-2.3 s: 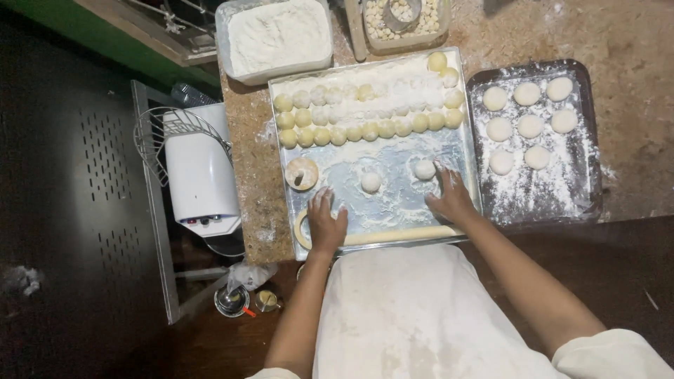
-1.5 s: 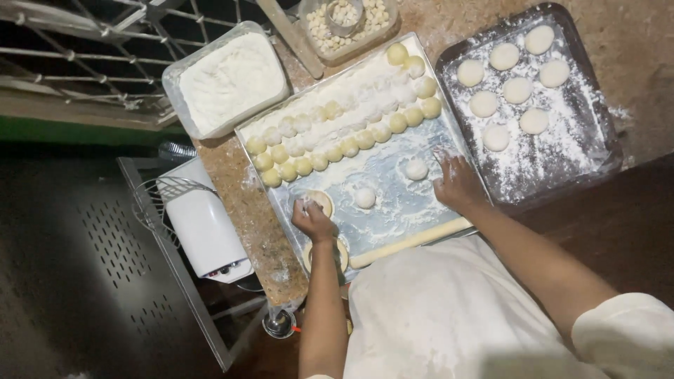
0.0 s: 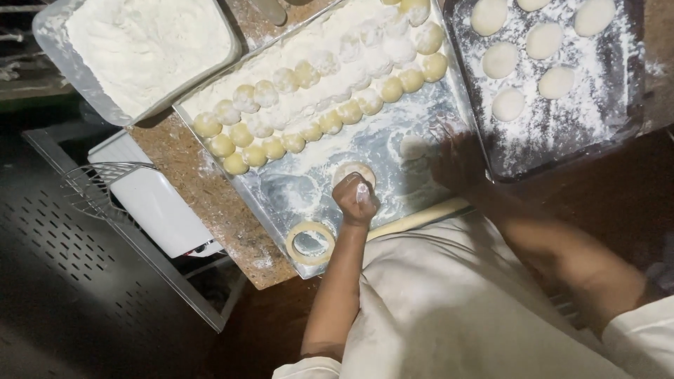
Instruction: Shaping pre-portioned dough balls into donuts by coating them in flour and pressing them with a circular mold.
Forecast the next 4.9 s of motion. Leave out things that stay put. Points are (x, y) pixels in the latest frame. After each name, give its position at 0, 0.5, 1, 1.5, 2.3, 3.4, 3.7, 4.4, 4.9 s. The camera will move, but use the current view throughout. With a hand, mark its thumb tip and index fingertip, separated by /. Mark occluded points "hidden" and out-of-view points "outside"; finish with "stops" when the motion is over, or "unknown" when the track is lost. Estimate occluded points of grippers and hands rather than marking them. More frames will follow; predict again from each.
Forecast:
round wooden press with handle: (354, 179) (340, 192) (363, 181) (359, 181) (364, 179) (427, 137) (430, 141) (428, 139) (432, 135)
left hand: (362, 184)/(371, 200) (331, 220)/(344, 223) (364, 183)/(375, 196) (359, 194)/(368, 203) (374, 188)/(376, 200) (466, 140)/(453, 156) (466, 157)/(457, 168) (468, 144)/(457, 158) (475, 133)/(463, 150)
right hand: (439, 164)/(442, 153) (441, 157)/(444, 138) (445, 157)/(447, 139) (447, 152)/(449, 135) (447, 151)/(448, 135) (436, 154)/(445, 144) (437, 157)/(443, 147) (437, 155)/(444, 145) (430, 154)/(444, 145)

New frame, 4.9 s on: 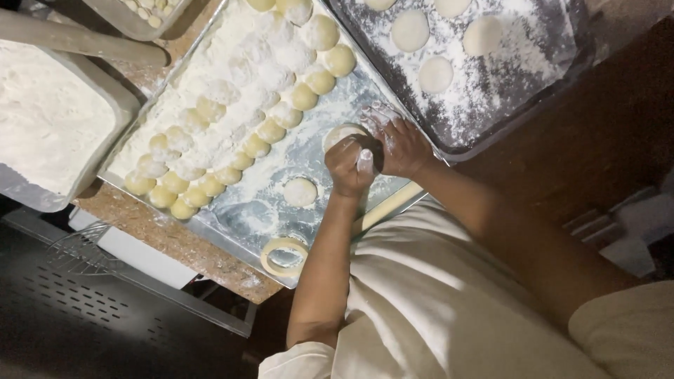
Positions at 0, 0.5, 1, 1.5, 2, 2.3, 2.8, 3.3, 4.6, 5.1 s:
round wooden press with handle: (348, 144) (295, 187) (236, 226) stops
beige ring mold: (284, 258) (284, 258) (282, 264) (297, 230) (289, 179) (296, 193) (307, 195) (313, 190) (345, 133) (345, 141)
floured dough ball: (300, 192) (300, 192) (300, 192) (300, 192) (285, 189) (289, 206) (295, 210) (312, 206) (286, 200) (286, 200)
floured dough ball: (344, 147) (344, 147) (344, 147) (344, 147) (344, 147) (344, 147) (344, 147) (344, 147) (345, 148) (335, 159)
left hand: (368, 150)/(371, 161) (288, 214)/(302, 220) (265, 283)/(246, 293) (326, 267)/(271, 261) (321, 202)/(271, 208) (327, 218)/(278, 220) (338, 225)/(293, 226) (342, 221)/(296, 219) (377, 168)/(336, 153) (372, 174)/(339, 160)
right hand: (368, 150)/(380, 136) (369, 153)/(374, 139) (370, 172)/(363, 144) (389, 206)/(387, 182) (398, 198)/(398, 176) (400, 181)/(400, 164) (410, 179)/(411, 163) (399, 183)/(398, 161) (410, 192)/(408, 179) (407, 191)/(404, 184)

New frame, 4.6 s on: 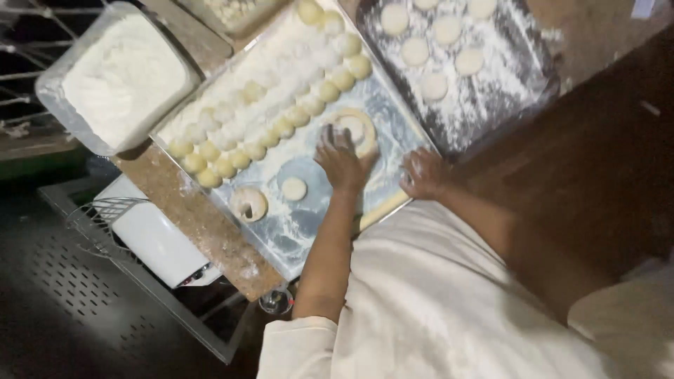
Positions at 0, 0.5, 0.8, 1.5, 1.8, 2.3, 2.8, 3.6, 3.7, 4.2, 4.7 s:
beige ring mold: (351, 133) (348, 133) (364, 132) (357, 146) (367, 137) (373, 137) (361, 139) (296, 168) (300, 160) (315, 158) (294, 214)
floured dough ball: (294, 188) (294, 188) (294, 188) (294, 188) (294, 188) (294, 188) (294, 188) (292, 164) (306, 150) (310, 161) (309, 153)
floured dough ball: (351, 128) (342, 128) (359, 130) (349, 146) (361, 140) (366, 135) (359, 137) (351, 126) (351, 126) (351, 126) (364, 137)
left hand: (376, 151)/(343, 129) (372, 152)/(345, 127) (386, 159)/(372, 128) (381, 170)/(360, 142) (386, 166)/(372, 135) (387, 165)/(379, 136) (392, 162)/(356, 139) (334, 184)/(294, 174) (334, 169)/(294, 166) (348, 170)/(308, 158) (324, 215)/(274, 214)
right hand: (404, 175)/(403, 160) (401, 175)/(399, 169) (407, 162)/(406, 157) (405, 173)/(397, 167) (401, 172)/(399, 168) (402, 181)/(402, 176) (402, 174)/(402, 172) (400, 168)/(403, 164) (404, 171)/(405, 166) (399, 163)/(395, 153) (359, 139)/(363, 118)

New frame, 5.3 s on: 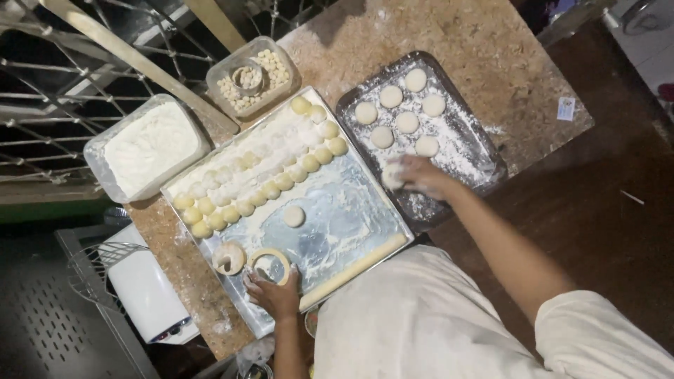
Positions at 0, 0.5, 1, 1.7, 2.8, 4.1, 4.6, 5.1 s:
floured dough ball: (294, 216) (294, 216) (294, 216) (354, 209) (412, 201) (418, 201) stops
floured dough ball: (393, 175) (452, 129) stops
pale yellow dough ball: (183, 201) (183, 201) (183, 201) (183, 201) (183, 201) (183, 201) (198, 193) (153, 211)
pale yellow dough ball: (301, 104) (301, 104) (301, 104) (301, 104) (301, 104) (292, 107) (281, 117) (282, 98)
left hand: (294, 269)/(252, 272) (296, 268)/(252, 271) (299, 238)/(287, 231) (364, 216)/(340, 195) (330, 242)/(321, 229) (178, 226)/(165, 216) (175, 209)/(173, 193) (142, 222)/(135, 212)
right hand: (393, 177)/(385, 164) (448, 140)/(451, 119) (451, 140)/(459, 122) (417, 172)/(412, 162) (418, 215)/(408, 206) (285, 119)/(302, 91) (282, 132)/(286, 108) (278, 110)/(282, 90)

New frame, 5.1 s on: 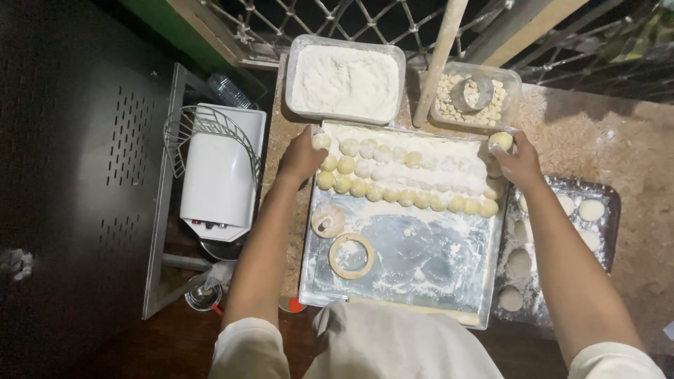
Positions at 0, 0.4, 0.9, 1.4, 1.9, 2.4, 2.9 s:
beige ring mold: (351, 256) (351, 256) (351, 256) (351, 256) (351, 256) (351, 256) (328, 274)
pale yellow dough ball: (321, 141) (319, 75) (325, 80) (330, 85) (336, 89) (409, 242) (407, 255)
pale yellow dough ball: (501, 141) (406, 112) (391, 102) (378, 93) (365, 85) (450, 250) (448, 257)
left hand: (326, 153)/(319, 136) (323, 86)/(316, 62) (333, 84)/(321, 66) (331, 87)/(323, 63) (342, 86)/(323, 71) (411, 275)/(421, 258) (365, 296)/(372, 277)
right hand: (492, 149)/(505, 133) (401, 132)/(404, 104) (349, 97)/(355, 87) (355, 105)/(359, 83) (374, 97)/(361, 77) (442, 259)/(442, 248) (440, 270)/(450, 246)

